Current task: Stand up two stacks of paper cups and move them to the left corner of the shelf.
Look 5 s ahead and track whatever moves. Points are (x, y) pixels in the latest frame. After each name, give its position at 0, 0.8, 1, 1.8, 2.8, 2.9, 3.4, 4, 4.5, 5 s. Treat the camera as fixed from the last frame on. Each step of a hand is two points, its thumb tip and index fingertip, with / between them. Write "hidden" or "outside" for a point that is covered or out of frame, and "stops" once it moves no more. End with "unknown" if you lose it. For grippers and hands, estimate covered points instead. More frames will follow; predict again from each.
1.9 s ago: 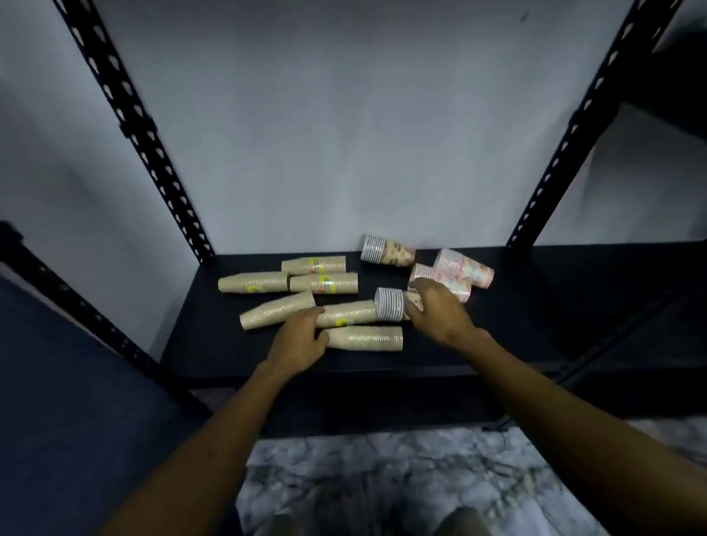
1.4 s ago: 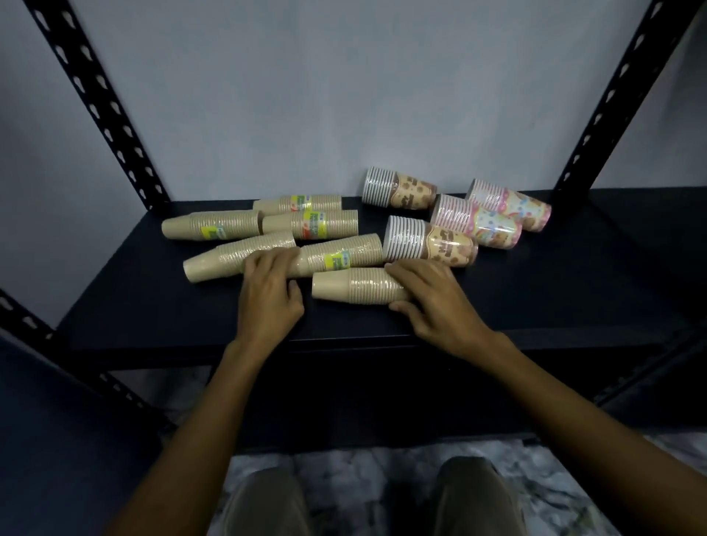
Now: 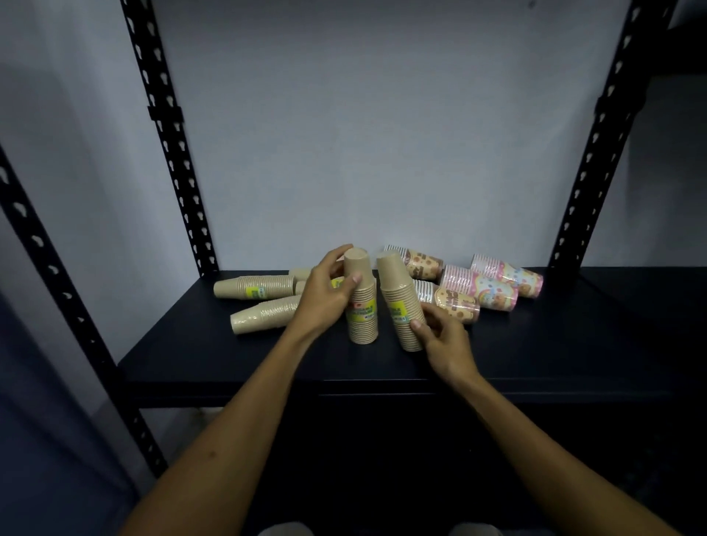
stack of tan paper cups: (360, 296) (361, 298) (354, 298) (348, 300) (350, 299) (350, 300) (350, 301) (227, 327) (171, 313) (187, 288)
stack of tan paper cups: (401, 302) (395, 301) (387, 301) (381, 300) (383, 299) (384, 300) (383, 301) (264, 320) (206, 305) (217, 283)
left hand: (358, 275)/(352, 245) (364, 335)/(354, 306) (360, 334)/(349, 311) (347, 336)/(341, 309) (353, 336)/(342, 311) (353, 336)/(342, 311) (352, 336)/(341, 312) (235, 367)/(224, 342) (182, 348)/(169, 330) (194, 320)/(183, 305)
right hand: (413, 320)/(412, 303) (391, 329)/(397, 305) (387, 329)/(393, 304) (387, 333)/(386, 309) (383, 332)/(388, 308) (385, 332)/(388, 308) (385, 334)/(387, 310) (274, 353)/(272, 331) (216, 338)/(215, 321) (227, 312)/(227, 294)

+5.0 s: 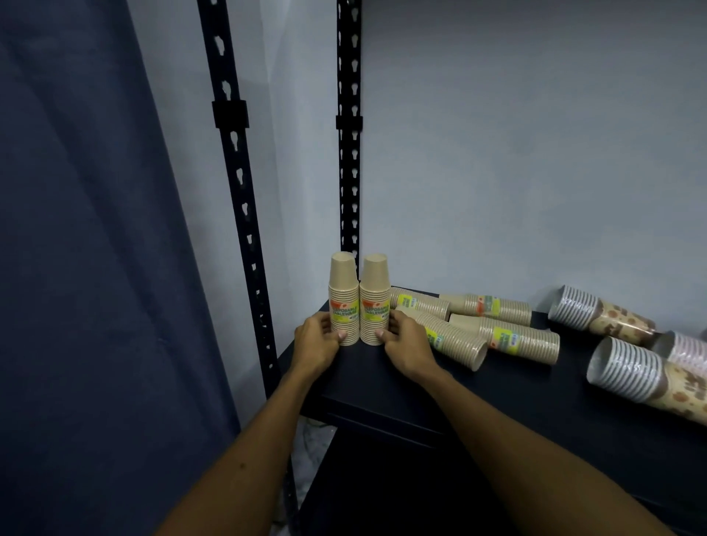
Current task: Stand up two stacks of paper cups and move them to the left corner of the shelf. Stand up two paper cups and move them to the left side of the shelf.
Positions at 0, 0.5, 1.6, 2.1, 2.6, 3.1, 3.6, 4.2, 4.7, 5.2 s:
stack of tan paper cups: (506, 338) (506, 338) (506, 338) (506, 338) (506, 338) (506, 338) (506, 338) (506, 338) (513, 346) (524, 348)
left hand: (346, 333)/(336, 314) (348, 326)/(338, 311) (344, 323)/(334, 308) (344, 322)/(331, 307) (344, 321)/(331, 309) (345, 322)/(332, 309) (346, 328)/(332, 310) (397, 339)/(388, 362) (453, 324)/(416, 343) (464, 349)/(439, 324)
right hand: (378, 331)/(378, 311) (373, 325)/(377, 305) (370, 319)/(375, 302) (371, 319)/(375, 300) (370, 320)/(375, 301) (369, 320)/(378, 307) (380, 323)/(390, 311) (482, 347)/(475, 337) (533, 360)/(522, 338) (534, 371)/(538, 346)

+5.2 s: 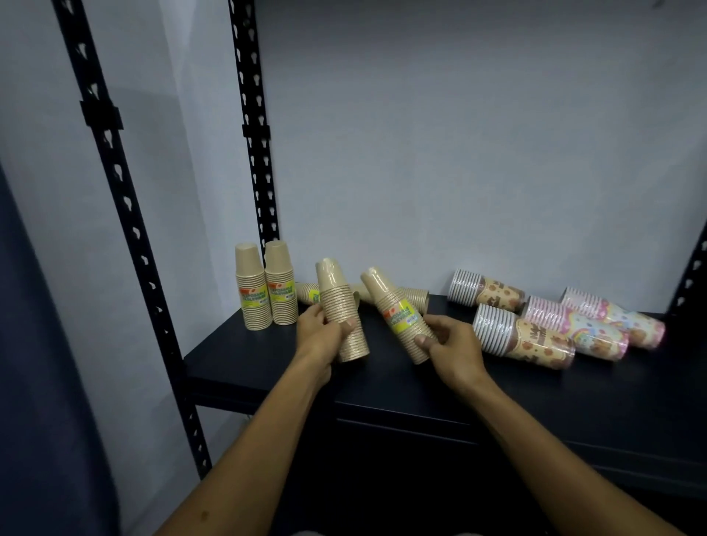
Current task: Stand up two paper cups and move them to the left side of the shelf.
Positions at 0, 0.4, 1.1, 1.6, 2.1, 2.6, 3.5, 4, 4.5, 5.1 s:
stack of tan paper cups: (340, 309) (370, 312) (372, 305) (373, 304) (374, 305) (374, 305) (374, 305) (372, 305) (311, 310) (252, 305)
stack of tan paper cups: (399, 315) (411, 315) (411, 306) (412, 307) (408, 307) (408, 307) (408, 307) (406, 307) (346, 309) (285, 301)
left hand: (355, 325)/(337, 306) (401, 338)/(365, 312) (400, 348)/(365, 319) (384, 345)/(365, 321) (382, 340)/(366, 318) (380, 345)/(366, 319) (380, 344)/(365, 322) (377, 344)/(364, 323) (320, 350)/(308, 329) (263, 343)/(250, 324)
right hand: (416, 338)/(421, 317) (419, 348)/(420, 306) (412, 343)/(416, 307) (407, 338)/(420, 306) (399, 337)/(407, 312) (403, 342)/(411, 319) (405, 341)/(414, 317) (402, 341)/(411, 319) (346, 343)/(352, 321) (288, 332)/(292, 312)

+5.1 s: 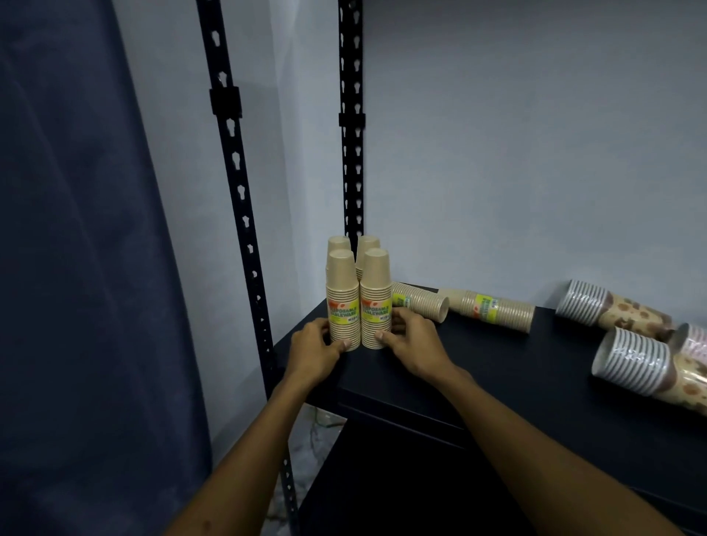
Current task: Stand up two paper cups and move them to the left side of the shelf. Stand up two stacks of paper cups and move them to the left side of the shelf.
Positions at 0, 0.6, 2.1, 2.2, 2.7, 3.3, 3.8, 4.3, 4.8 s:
stack of tan paper cups: (414, 301) (414, 301) (414, 301) (414, 301) (412, 297) (444, 278) (470, 291) (475, 291) (484, 292)
stack of tan paper cups: (486, 308) (486, 308) (486, 308) (486, 308) (478, 306) (521, 291) (536, 301) (530, 300) (520, 300)
left hand: (351, 341)/(337, 320) (346, 334)/(330, 313) (332, 362)/(344, 364) (365, 365)/(375, 371) (428, 292)/(412, 312) (464, 308)/(435, 293) (487, 334)/(459, 308) (487, 337)/(459, 304) (492, 336)/(470, 309)
right hand: (377, 332)/(382, 312) (373, 329)/(377, 308) (425, 339)/(428, 323) (449, 342)/(449, 327) (512, 326)/(519, 297) (544, 314)/(556, 309) (520, 341)/(540, 319) (522, 339)/(537, 309) (512, 338)/(526, 306)

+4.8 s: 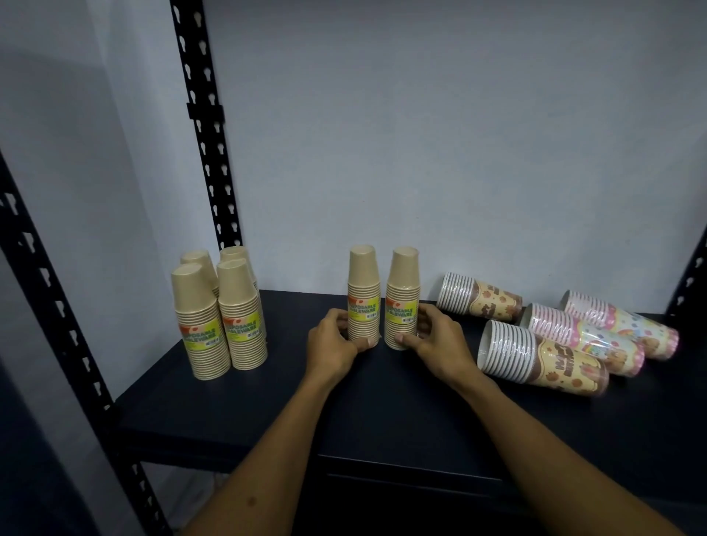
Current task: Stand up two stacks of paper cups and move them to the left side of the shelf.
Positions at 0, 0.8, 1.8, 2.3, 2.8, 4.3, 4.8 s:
stack of tan paper cups: (363, 296) (363, 296) (316, 329) (212, 353) (193, 349) stops
stack of tan paper cups: (402, 298) (397, 299) (357, 326) (261, 346) (243, 337) stops
left hand: (375, 340)/(353, 315) (374, 341)/(354, 311) (332, 381)/(311, 349) (237, 410)/(215, 374) (221, 401)/(195, 369) (200, 400)/(165, 375) (285, 406)/(290, 407)
right hand: (394, 339)/(405, 305) (392, 337)/(398, 302) (354, 372)/(355, 330) (263, 394)/(264, 350) (246, 383)/(257, 338) (262, 373)/(281, 343) (367, 391)/(370, 371)

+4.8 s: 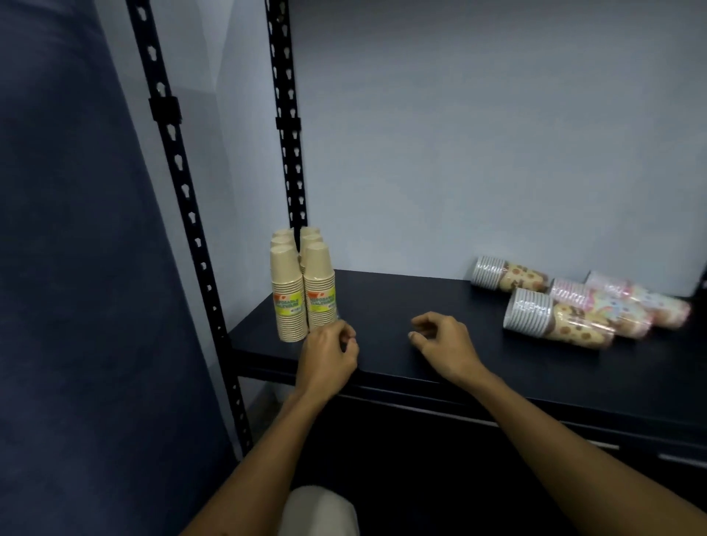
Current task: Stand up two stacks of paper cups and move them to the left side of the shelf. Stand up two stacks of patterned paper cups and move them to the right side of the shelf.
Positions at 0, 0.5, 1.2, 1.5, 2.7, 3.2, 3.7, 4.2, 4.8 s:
stack of brown patterned paper cups: (559, 319) (559, 319) (510, 301) (476, 288) (480, 291) (485, 296) stops
stack of pink patterned paper cups: (601, 308) (601, 308) (590, 307) (582, 305) (550, 298) (538, 300) stops
left hand: (350, 339)/(354, 340) (493, 328)/(485, 306) (493, 319)/(494, 279) (493, 320)/(471, 287) (493, 327)/(466, 293) (487, 331)/(477, 299) (495, 330)/(472, 299) (484, 330)/(471, 298) (487, 329)/(471, 298)
right hand: (411, 334)/(413, 322) (591, 350)/(586, 344) (613, 340)/(630, 297) (606, 338)/(622, 303) (541, 312)/(564, 277) (536, 325)/(546, 296) stops

